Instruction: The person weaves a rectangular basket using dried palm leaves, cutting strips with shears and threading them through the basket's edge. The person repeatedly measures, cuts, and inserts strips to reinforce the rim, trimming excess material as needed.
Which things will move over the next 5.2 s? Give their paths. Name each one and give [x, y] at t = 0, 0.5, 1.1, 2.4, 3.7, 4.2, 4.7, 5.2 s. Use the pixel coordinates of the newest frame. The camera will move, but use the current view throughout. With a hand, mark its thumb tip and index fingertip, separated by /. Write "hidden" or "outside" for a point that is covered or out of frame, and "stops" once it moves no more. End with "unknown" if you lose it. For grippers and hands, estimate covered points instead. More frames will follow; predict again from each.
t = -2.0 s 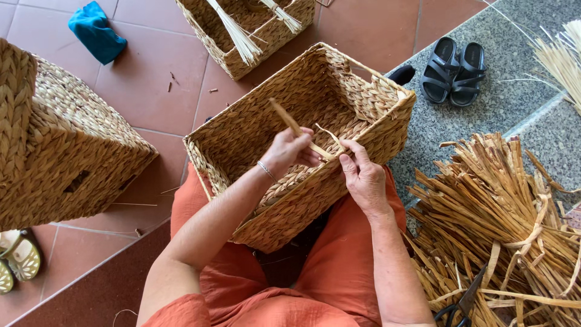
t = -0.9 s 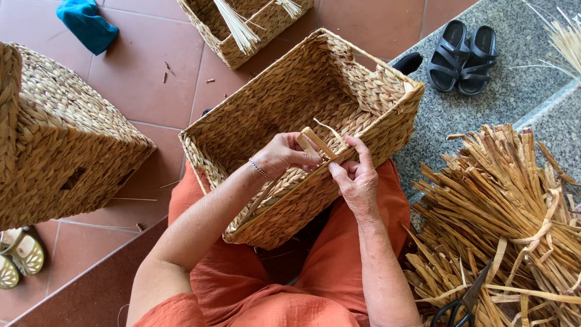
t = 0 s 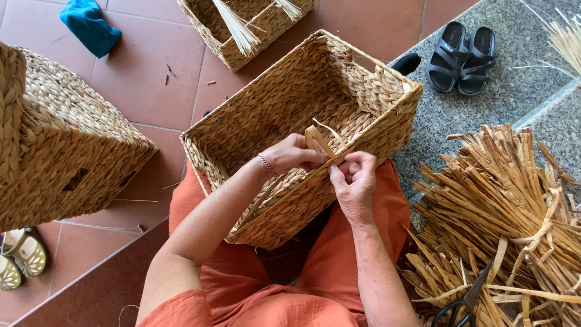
flat dried leaf strip: [317, 140] [318, 143] [348, 197] [331, 199] [313, 144] [315, 151] [316, 153] [318, 157]
left hand: [323, 158]/[324, 158] [323, 153]/[324, 157] [323, 162]/[325, 156] [324, 181]/[329, 162] [305, 139]/[303, 143] [318, 163]/[317, 155] [321, 168]/[322, 161] [321, 170]/[323, 163]
right hand: [332, 166]/[346, 154] [330, 167]/[334, 167] [364, 221]/[367, 222] [333, 199]/[329, 210] [326, 175]/[337, 150] [326, 174]/[336, 149] [324, 174]/[332, 170] [319, 182]/[329, 177]

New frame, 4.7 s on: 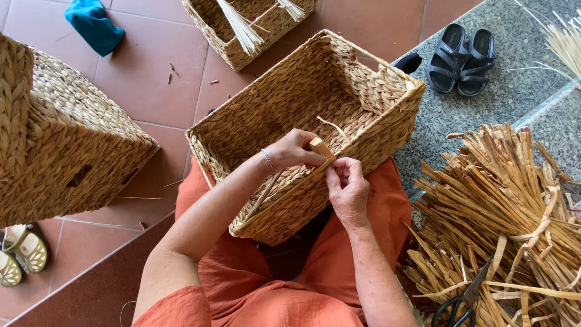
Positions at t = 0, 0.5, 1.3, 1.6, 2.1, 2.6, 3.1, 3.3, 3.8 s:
flat dried leaf strip: [320, 147] [321, 151] [340, 191] [338, 190] [340, 189] [313, 143] [316, 147] [320, 146] [327, 153]
left hand: [324, 162]/[325, 156] [324, 164]/[326, 157] [329, 168]/[329, 158] [321, 169]/[325, 159] [325, 178]/[336, 162] [311, 139]/[300, 123] [306, 136]/[302, 134] [316, 143]/[319, 141] [326, 161]/[327, 152]
right hand: [328, 168]/[335, 163] [323, 176]/[332, 170] [354, 192]/[346, 185] [337, 190]/[338, 202] [347, 191]/[346, 206] [333, 166]/[336, 148] [328, 169]/[336, 147] [329, 167]/[338, 144] [328, 166]/[338, 162]

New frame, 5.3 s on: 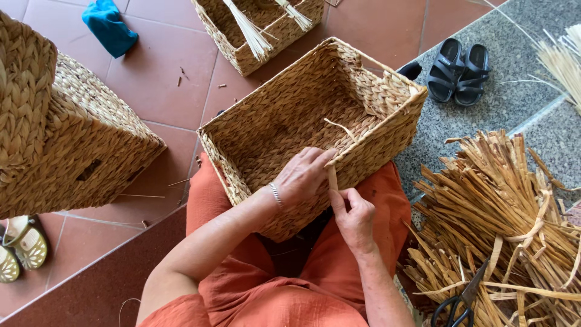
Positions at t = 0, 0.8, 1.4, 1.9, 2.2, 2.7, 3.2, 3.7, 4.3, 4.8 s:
flat dried leaf strip: [333, 183] [317, 157] [323, 156] [325, 162] [327, 161] [328, 166] [327, 179] [325, 184] [326, 182] [313, 157]
left hand: [325, 176]/[336, 151] [308, 160]/[310, 150] [313, 155]/[314, 148] [319, 169]/[320, 163] [322, 167]/[323, 161] [320, 167]/[322, 162] [323, 177]/[326, 161] [320, 181]/[317, 175] [320, 185]/[319, 180] [317, 162]/[317, 157]
right hand: [330, 189]/[336, 195] [327, 172]/[338, 146] [325, 173]/[340, 147] [325, 173]/[342, 147] [325, 174]/[340, 164] [328, 182]/[333, 185] [330, 183]/[327, 186] [323, 191]/[327, 199] [326, 187]/[330, 189] [329, 175]/[332, 154]

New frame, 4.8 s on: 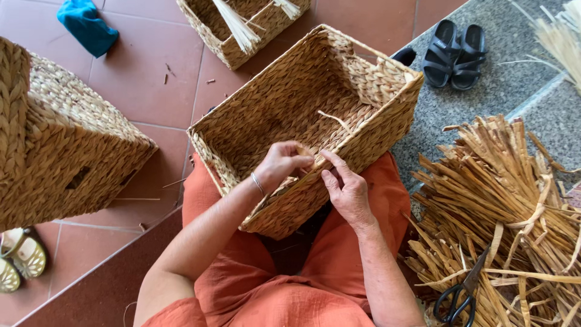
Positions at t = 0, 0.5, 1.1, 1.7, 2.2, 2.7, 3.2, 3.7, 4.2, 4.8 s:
rectangular woven basket: [306, 130] [311, 126] [312, 124] [314, 123] [315, 121] [311, 124] [304, 125] [306, 125] [301, 130] [306, 134]
black-handled shears: [468, 283] [468, 283] [468, 283] [468, 283] [468, 283] [468, 283] [468, 283] [468, 283] [461, 276] [486, 306]
flat dried leaf strip: [307, 153] [317, 162] [318, 164] [320, 165] [319, 164] [316, 171] [320, 177] [325, 177] [313, 184] [313, 184]
thin pale leaf strand: [335, 119] [335, 119] [335, 119] [335, 119] [335, 119] [335, 119] [335, 119] [335, 119] [335, 119] [320, 99]
left hand: [311, 158]/[311, 154] [307, 167]/[313, 161] [316, 166]/[316, 162] [314, 169]/[318, 162] [316, 167]/[317, 170] [311, 166]/[313, 168] [314, 179]/[307, 174] [308, 163]/[301, 163] [306, 150]/[297, 160] [333, 120]/[330, 123]
right hand: [323, 172]/[325, 150] [318, 176]/[328, 154] [319, 177]/[327, 153] [320, 177]/[334, 157] [319, 178]/[327, 171] [319, 180]/[321, 182] [316, 179]/[317, 181] [310, 180]/[311, 187] [445, 300]/[462, 294] [446, 296]/[470, 289]

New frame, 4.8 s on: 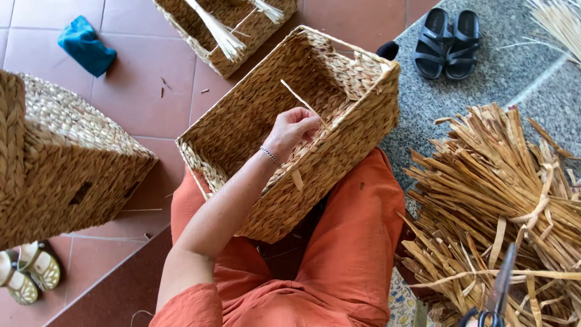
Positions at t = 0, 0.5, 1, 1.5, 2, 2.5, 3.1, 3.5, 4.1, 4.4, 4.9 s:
rectangular woven basket: [292, 134] [282, 133] [280, 136] [285, 140] [293, 146] [298, 140] [295, 139] stops
black-handled shears: [495, 300] [362, 183] [337, 169] [387, 154] [385, 145] [384, 127] [381, 121] [385, 123] [387, 129] [387, 121] [409, 147]
thin pale leaf strand: [300, 98] [332, 94] [334, 107] hidden hidden hidden hidden hidden hidden hidden hidden
left hand: [318, 118]/[316, 122] [328, 126]/[327, 126] [332, 135]/[331, 134] [329, 107]/[325, 98] [367, 93]/[354, 103] [362, 107]/[362, 107] [363, 107]/[367, 106] [361, 109]/[365, 103] [359, 108]/[368, 99] [360, 109]/[367, 101] [358, 100]/[365, 92]
right hand: [451, 291]/[477, 282] [350, 212]/[378, 177] [324, 186]/[350, 157] [365, 168]/[395, 148] [364, 167]/[396, 145] [361, 147]/[398, 124] [358, 141]/[397, 116] [362, 142]/[395, 118] [362, 152]/[397, 125] [364, 147]/[400, 115] [388, 150]/[409, 133]

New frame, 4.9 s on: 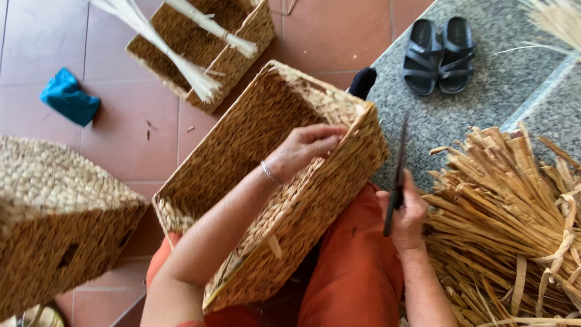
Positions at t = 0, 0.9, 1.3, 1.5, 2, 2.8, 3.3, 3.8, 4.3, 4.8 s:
rectangular woven basket: [271, 183] [263, 150] [263, 150] [263, 150] [263, 150] [263, 150] [263, 150] [263, 150] [281, 155] [290, 171]
black-handled shears: [398, 186] [400, 243] [369, 263] [327, 264] [275, 256] [251, 264] [248, 267] [273, 248] [461, 265] outside
thick brown leaf stalk: hidden [236, 230] [224, 205] [217, 212] [227, 213] [234, 214] [237, 214] [212, 206] hidden hidden
left hand: [335, 142]/[344, 129] [224, 222]/[233, 216] [228, 227]/[231, 225] [225, 229]/[228, 226] [232, 227]/[235, 220] [238, 225]/[241, 221] [240, 223]/[244, 220] [220, 216]/[219, 207] [264, 253]/[255, 251] [262, 256]/[260, 253]
right hand: [377, 189]/[398, 166] [382, 254]/[402, 231] [363, 290]/[368, 244] [342, 305]/[323, 246] [278, 290]/[272, 234] [251, 299]/[257, 243] [250, 315]/[256, 248] [276, 297]/[276, 220] [452, 291]/[465, 247] outside

